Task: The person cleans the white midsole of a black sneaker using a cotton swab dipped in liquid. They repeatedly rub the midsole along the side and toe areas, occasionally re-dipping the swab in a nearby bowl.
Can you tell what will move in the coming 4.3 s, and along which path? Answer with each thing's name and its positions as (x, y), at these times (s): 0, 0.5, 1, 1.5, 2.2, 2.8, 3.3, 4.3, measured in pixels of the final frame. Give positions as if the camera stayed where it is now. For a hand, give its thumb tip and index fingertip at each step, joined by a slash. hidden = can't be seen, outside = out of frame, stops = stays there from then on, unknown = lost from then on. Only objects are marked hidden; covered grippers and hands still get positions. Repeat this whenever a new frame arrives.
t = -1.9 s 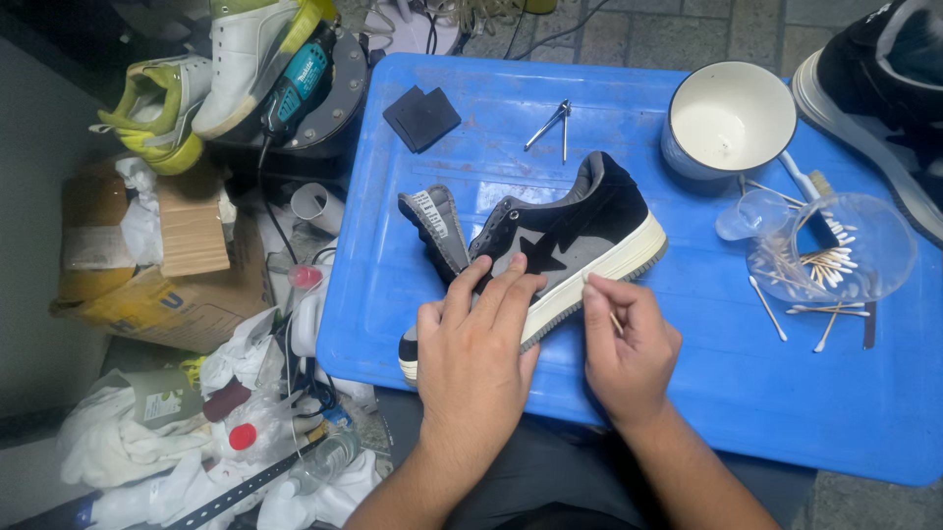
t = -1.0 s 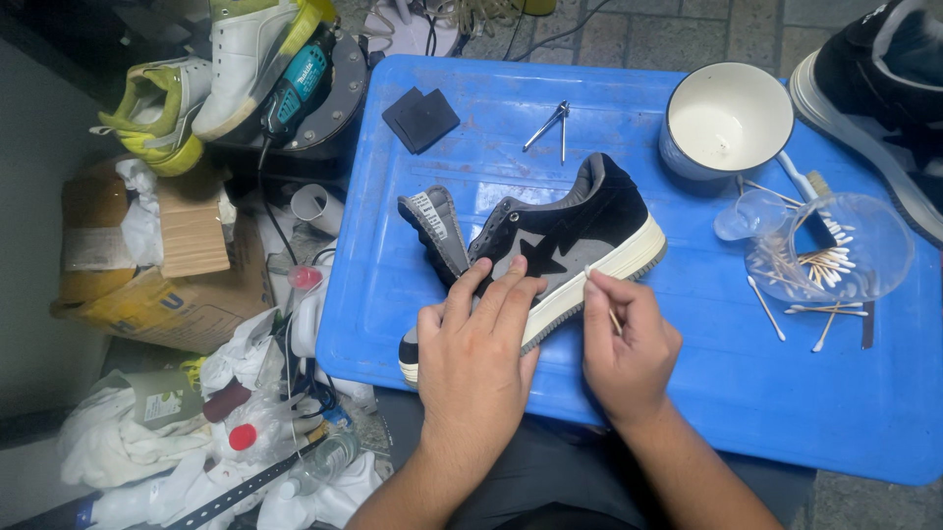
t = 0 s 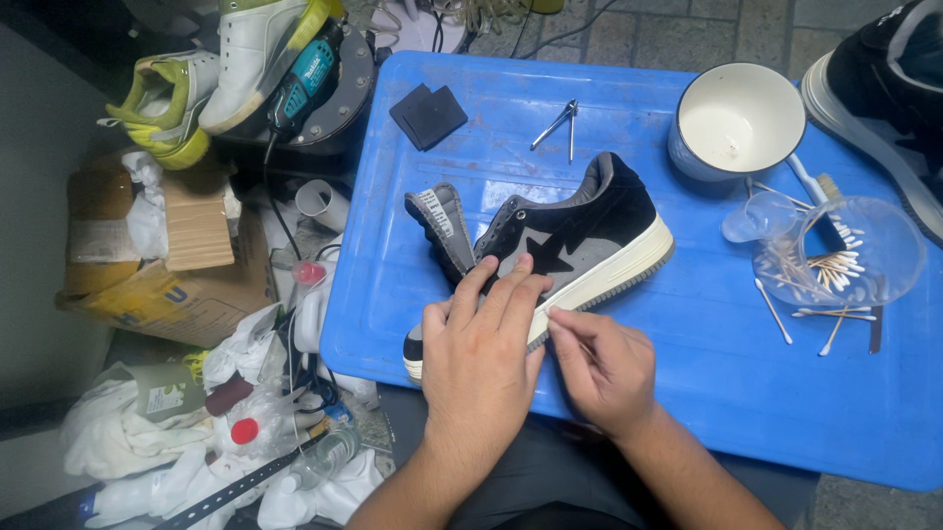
wooden cotton swab: (576, 339) (642, 311) (632, 314) (584, 332) (883, 219) (803, 197) (793, 205) (687, 295)
left hand: (540, 341)/(543, 276) (535, 339)/(556, 285) (534, 349)/(532, 261) (536, 352)/(538, 258) (542, 338)/(543, 254) (545, 342)/(549, 259) (545, 348)/(549, 264) (557, 337)/(568, 266)
right hand: (558, 324)/(558, 312) (628, 303)/(640, 296) (620, 305)/(627, 294) (571, 331)/(574, 315) (869, 228)/(909, 213) (790, 201)/(806, 185) (783, 213)/(795, 206) (699, 327)/(717, 325)

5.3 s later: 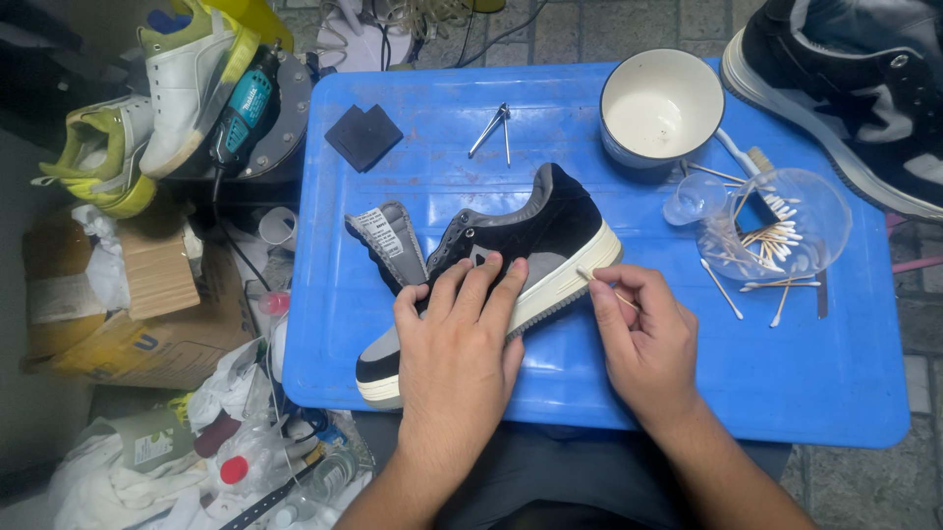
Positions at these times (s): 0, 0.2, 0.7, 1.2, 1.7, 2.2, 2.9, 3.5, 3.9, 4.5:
wooden cotton swab: (610, 291) (607, 288) (592, 298) (585, 304) (590, 299) (586, 298) (573, 311) (572, 311) (580, 296) (576, 305)
right hand: (599, 285)/(604, 272) (595, 282)/(602, 269) (585, 288)/(593, 276) (576, 295)/(581, 283) (577, 293)/(583, 281) (572, 293)/(577, 281) (564, 301)/(567, 289) stops

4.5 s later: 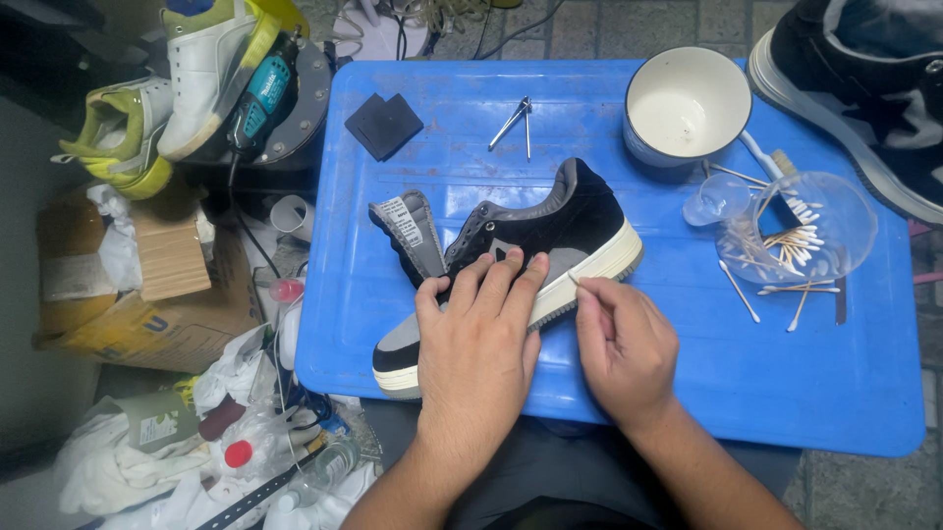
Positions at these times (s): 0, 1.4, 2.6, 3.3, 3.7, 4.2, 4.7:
black and grey star sneaker with white midsole: (514, 274) (515, 274) (511, 270) (507, 268) (517, 260) (509, 264) (512, 252)
wooden cotton swab: (595, 302) (592, 307) (589, 308) (652, 298) (657, 314) (596, 308) (551, 282)
left hand: (532, 337)/(537, 254) (533, 336)/(538, 255) (531, 335)/(520, 247) (469, 353)/(499, 270) (448, 267)/(506, 238) (514, 331)/(431, 247) (567, 329)/(449, 248)
right hand: (585, 293)/(586, 280) (583, 296)/(583, 283) (580, 304)/(582, 292) (642, 294)/(645, 285) (648, 312)/(647, 299) (596, 315)/(596, 304) (549, 294)/(541, 279)

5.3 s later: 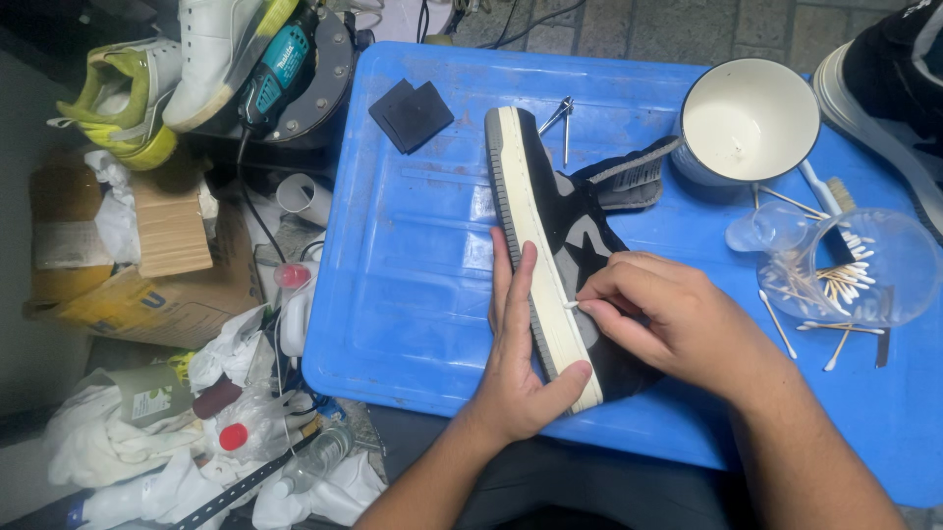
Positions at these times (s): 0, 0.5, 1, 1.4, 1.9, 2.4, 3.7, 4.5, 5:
black and grey star sneaker with white midsole: (567, 256) (565, 253) (564, 252) (563, 253) (564, 250) (565, 250) (569, 263) (565, 271) (571, 281)
wooden cotton swab: (597, 302) (597, 305) (601, 313) (594, 303) (602, 321) (593, 302) (707, 341) (685, 368) (702, 374)
left hand: (584, 366)/(521, 247) (591, 370)/(531, 248) (591, 369)/(530, 248) (592, 370)/(532, 250) (590, 368)/(530, 251) (587, 366)/(528, 250) (579, 394)/(573, 351) (547, 375)/(557, 358) (522, 199)/(510, 93)
right hand: (592, 317)/(592, 301) (588, 323)/(601, 310) (590, 330)/(600, 316) (588, 324)/(600, 311) (594, 334)/(605, 326) (585, 321)/(599, 311) (708, 343)/(703, 335) (628, 414)/(690, 377) (657, 399)/(712, 384)

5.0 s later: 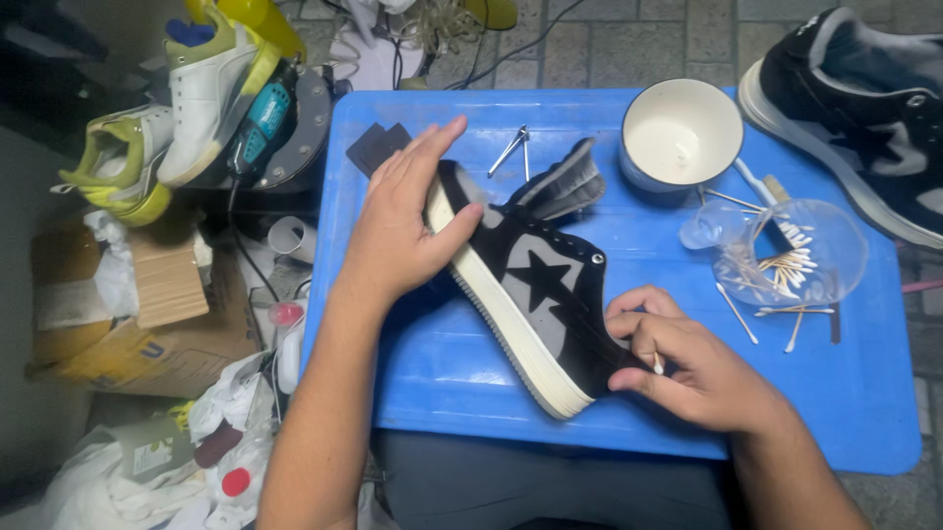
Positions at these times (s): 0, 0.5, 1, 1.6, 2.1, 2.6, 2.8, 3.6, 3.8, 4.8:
black and grey star sneaker with white midsole: (526, 284) (522, 282) (521, 284) (485, 268) (495, 264) (492, 269) (494, 274) (503, 276) (507, 275) (508, 258)
wooden cotton swab: (657, 364) (691, 278) (702, 267) (653, 228) (768, 217) (730, 195) stops
wooden cotton swab: hidden hidden hidden hidden hidden hidden hidden (778, 259) (801, 260) (720, 217)
left hand: (476, 215)/(457, 128) (443, 306)/(416, 257) (476, 366)/(415, 299) (469, 374)/(399, 330) (491, 375)/(433, 322) (506, 382)/(454, 322) (517, 397)/(466, 323) (483, 379)/(487, 319) (487, 378)/(491, 319) (544, 353)/(523, 294)
right hand: (617, 388)/(662, 368) (638, 281)/(695, 284) (620, 286)/(665, 276) (560, 246)/(599, 232) (759, 216)/(739, 213) (800, 188)/(829, 153) (807, 252)/(818, 236) (786, 266)/(798, 244) (810, 276)/(823, 250) (719, 232)/(723, 212)

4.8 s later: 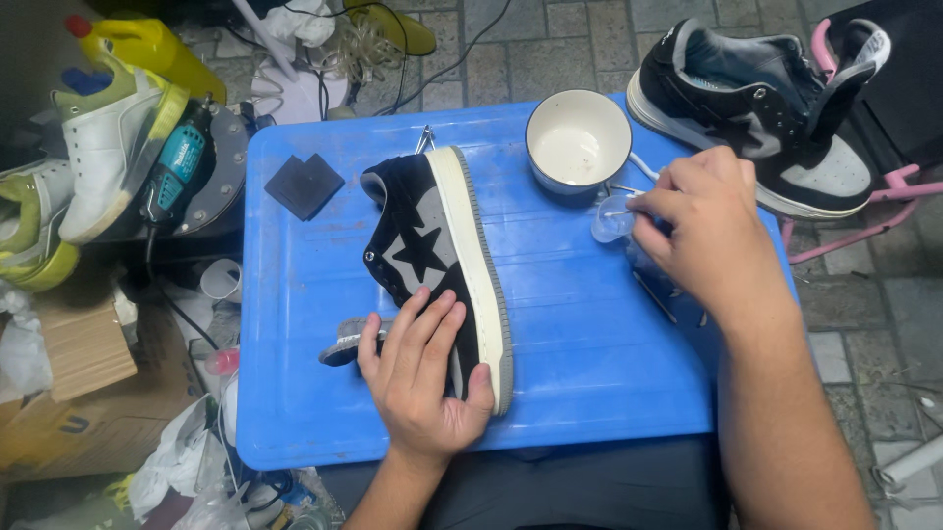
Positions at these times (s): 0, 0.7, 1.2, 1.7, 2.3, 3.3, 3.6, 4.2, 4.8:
black and grey star sneaker with white midsole: (439, 272) (464, 265) (485, 258) (448, 253) (431, 241) (425, 231) stops
wooden cotton swab: (632, 212) (640, 206) (595, 308) (534, 298) (642, 215) (497, 317) (494, 325) (480, 331) (481, 325)
left hand: (485, 360)/(458, 305) (544, 405)/(495, 295) (562, 372)/(522, 285) (469, 385)/(456, 299) (431, 339)/(384, 288) (454, 345)/(417, 307) stops
right hand: (634, 225)/(634, 207) (653, 220)/(653, 205) (600, 311)/(605, 306) (546, 300)/(542, 299) (636, 220)/(645, 212) (504, 318)/(492, 314) (502, 329)/(497, 315) (476, 336)/(475, 320) (477, 329)/(476, 314)

